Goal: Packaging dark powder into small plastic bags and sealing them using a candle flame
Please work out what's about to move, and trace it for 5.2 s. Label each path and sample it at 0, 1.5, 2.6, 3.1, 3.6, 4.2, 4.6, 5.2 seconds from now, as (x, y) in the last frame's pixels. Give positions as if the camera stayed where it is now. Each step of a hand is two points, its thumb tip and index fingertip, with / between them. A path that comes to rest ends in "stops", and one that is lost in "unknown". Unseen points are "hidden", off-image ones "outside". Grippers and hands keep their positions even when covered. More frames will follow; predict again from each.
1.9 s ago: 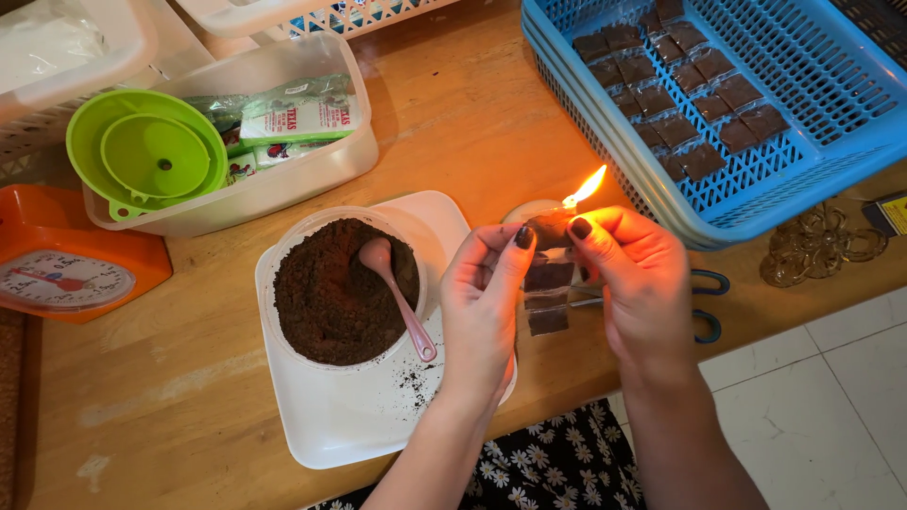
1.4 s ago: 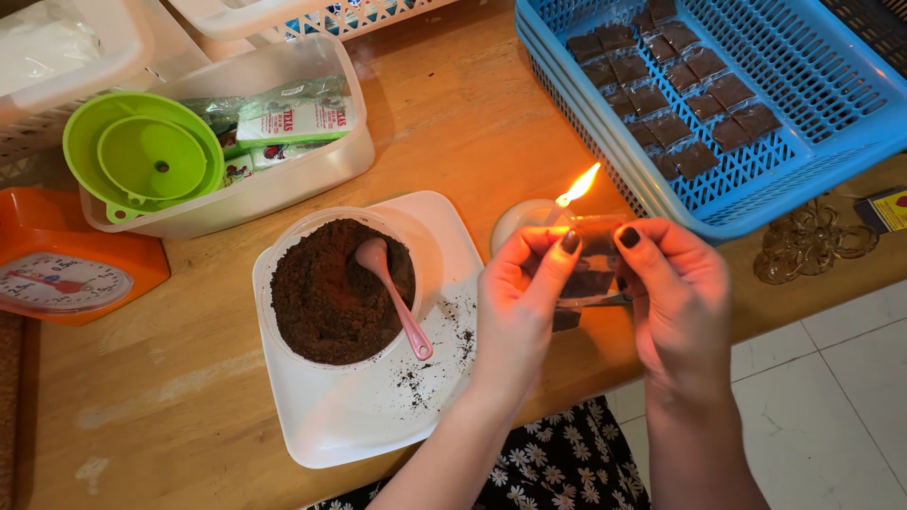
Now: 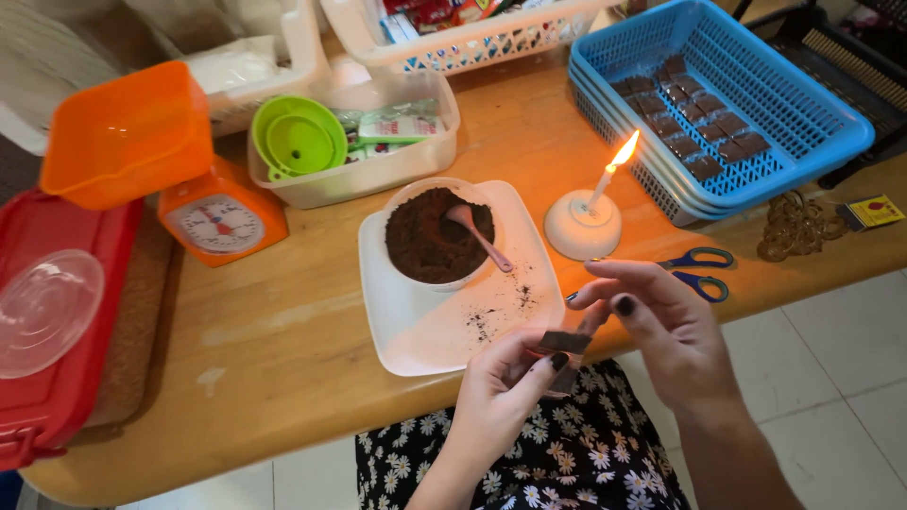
strip of sealed dark powder packets: (563, 354) (478, 321) (396, 234) (423, 254) (496, 291) (741, 350) (747, 132) (673, 135)
left hand: (557, 356)/(572, 345) (440, 287)/(450, 278) (357, 202)/(366, 184) (391, 228)/(400, 216) (476, 268)/(489, 248) (594, 380)/(585, 327) (544, 444)/(544, 397) (575, 345)/(625, 354)
right hand: (621, 300)/(594, 270) (541, 428)/(513, 420) unknown

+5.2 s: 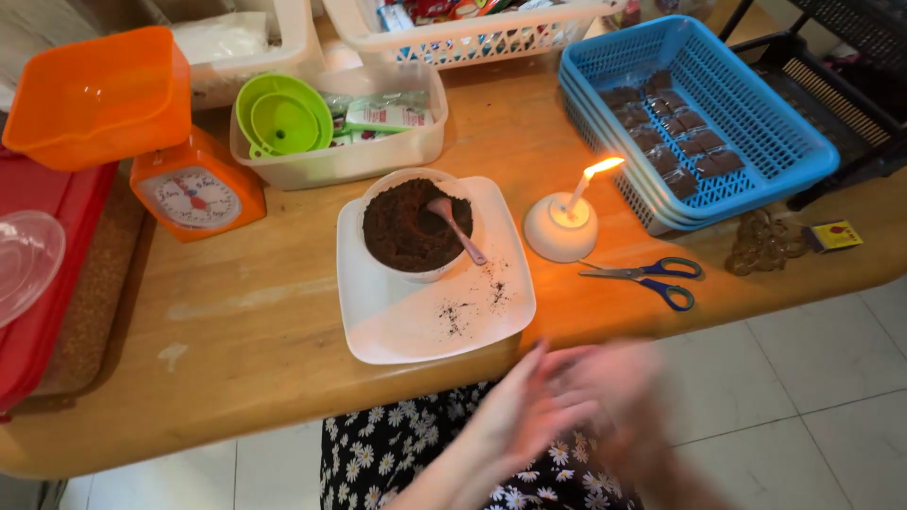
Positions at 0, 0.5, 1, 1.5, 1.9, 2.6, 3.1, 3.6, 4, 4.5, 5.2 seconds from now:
empty narrow clear plastic bag: hidden hidden hidden hidden hidden hidden hidden (347, 88) (331, 144) (414, 291) (491, 429)
left hand: (546, 343)/(595, 355) (603, 359)/(675, 360) (558, 380)/(637, 401) (536, 464)/(566, 432) (457, 427)/(457, 389) (346, 137)/(345, 141) (342, 130)/(342, 135) (322, 90)/(323, 99) (278, 188)/(290, 183) unknown
right hand: (618, 424)/(596, 375) (801, 448)/(812, 360) unknown

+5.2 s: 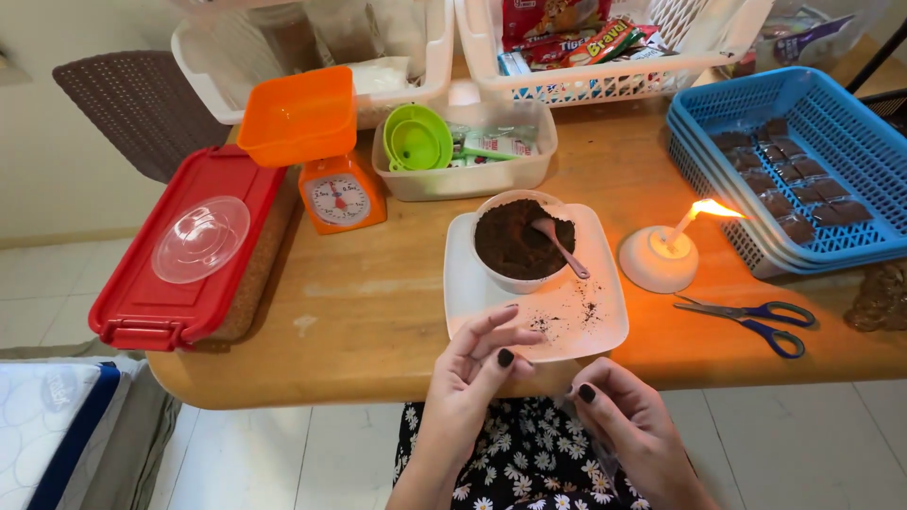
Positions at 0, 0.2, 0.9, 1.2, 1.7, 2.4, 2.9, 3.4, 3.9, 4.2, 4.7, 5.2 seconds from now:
empty narrow clear plastic bag: (584, 418) (574, 414) (525, 381) (565, 369) (557, 377) (543, 442) (564, 400) (550, 392) (584, 406) (576, 414) (573, 410) (568, 402)
left hand: (509, 353)/(519, 314) (538, 375)/(542, 320) (428, 331)/(442, 327) (451, 365)/(460, 356) (539, 353)/(531, 323) (554, 411)/(551, 415) (544, 343)/(565, 316) (536, 338)/(535, 373) (528, 340)/(531, 302) (550, 349)/(559, 347) (543, 353)/(547, 355) (539, 344)/(560, 344)
right hand: (583, 386)/(572, 404) (579, 381)/(572, 397) (597, 414)/(598, 412) (680, 334)/(666, 335) (538, 333)/(540, 335) (548, 390)/(568, 404) (570, 374)/(555, 388) (554, 400)/(544, 403) (576, 374)/(567, 389) (566, 389)/(555, 395) (571, 388)/(561, 399) (575, 387)/(566, 402)

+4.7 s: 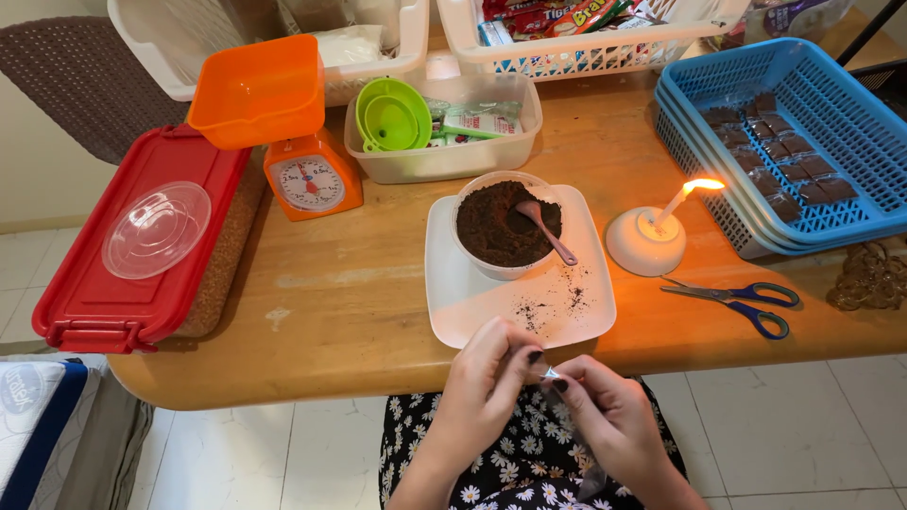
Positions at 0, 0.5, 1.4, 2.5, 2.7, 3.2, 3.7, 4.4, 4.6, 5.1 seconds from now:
empty narrow clear plastic bag: (563, 408) (557, 399) (536, 407) (560, 394) (549, 392) (408, 300) (492, 294) (482, 298) (479, 303) (474, 307)
small pink spoon: (547, 231) (547, 231) (547, 231) (547, 231) (547, 231) (547, 231) (542, 215) (555, 203) (559, 200) (556, 212)
left hand: (531, 350)/(535, 352) (527, 341)/(549, 340) (486, 330)/(497, 311) (529, 358)/(536, 315) (518, 336)/(542, 335) (328, 245)/(349, 242) (510, 287)/(518, 288) (502, 292)/(517, 293) (498, 295)/(507, 299) (495, 295)/(504, 302)
right hand: (560, 383)/(550, 395) (564, 382)/(555, 397) (550, 399)/(537, 408) (568, 378)/(557, 385) (554, 380)/(542, 382) (509, 376)/(507, 372) (570, 239)/(552, 223) (594, 212)/(578, 204) (586, 213)/(575, 201) (601, 212)/(584, 210)

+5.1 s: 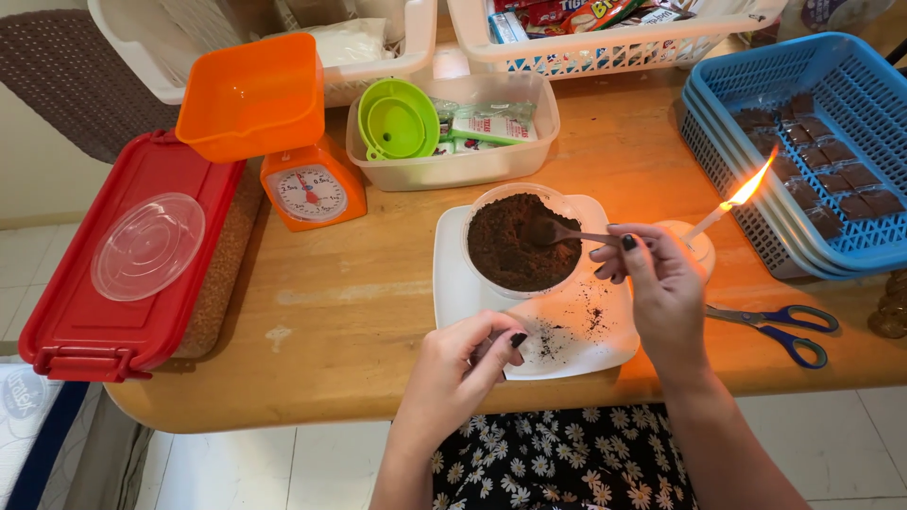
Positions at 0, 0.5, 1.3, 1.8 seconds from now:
right hand: (630, 240)/(609, 235) (645, 250)/(625, 242) stops

